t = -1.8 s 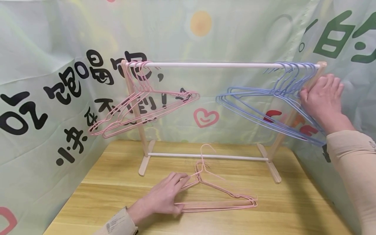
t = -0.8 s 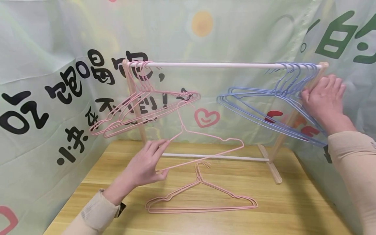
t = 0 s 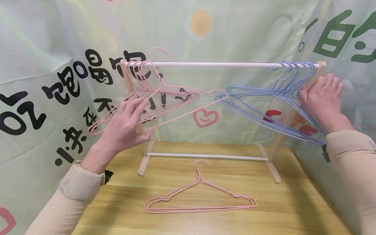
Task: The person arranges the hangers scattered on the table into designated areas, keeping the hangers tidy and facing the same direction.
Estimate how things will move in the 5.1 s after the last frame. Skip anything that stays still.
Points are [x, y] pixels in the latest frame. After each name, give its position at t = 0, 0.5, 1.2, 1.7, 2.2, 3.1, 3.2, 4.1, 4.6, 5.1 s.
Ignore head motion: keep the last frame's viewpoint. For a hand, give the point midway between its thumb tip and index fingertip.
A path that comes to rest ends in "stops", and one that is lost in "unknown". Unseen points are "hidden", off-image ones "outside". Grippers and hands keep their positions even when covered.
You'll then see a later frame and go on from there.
pink wire hanger: [164, 100] [156, 95] [154, 101] [155, 105] stops
left hand: [151, 115] [145, 108] [144, 112] [144, 114] [142, 112] [152, 130] [157, 136] [186, 177] [192, 195] [193, 200]

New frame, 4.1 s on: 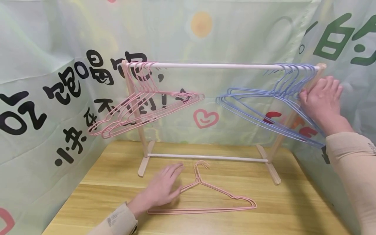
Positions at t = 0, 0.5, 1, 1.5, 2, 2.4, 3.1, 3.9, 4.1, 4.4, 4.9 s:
pink wire hanger: [200, 196] [200, 196] [201, 196] [200, 195] [201, 192] [200, 185] [192, 167] [176, 137] [171, 127] [165, 108] [160, 96]
left hand: [186, 178] [192, 196] [193, 201] [191, 200] [190, 196] [189, 190] [181, 173] [163, 146] [159, 137] [154, 122] [150, 108]

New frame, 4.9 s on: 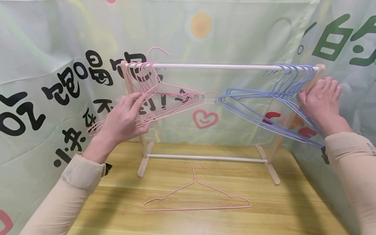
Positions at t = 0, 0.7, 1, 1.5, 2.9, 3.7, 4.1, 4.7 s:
pink wire hanger: [159, 97] [160, 102] [160, 105] stops
left hand: [149, 109] [151, 111] [151, 112] [151, 115] [154, 127] [184, 174] [187, 193] [187, 199]

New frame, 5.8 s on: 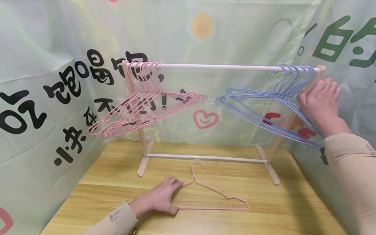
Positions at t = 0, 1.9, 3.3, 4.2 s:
pink wire hanger: [193, 194] [175, 132] [164, 101] hidden
left hand: [184, 197] [161, 142] [154, 109] unknown

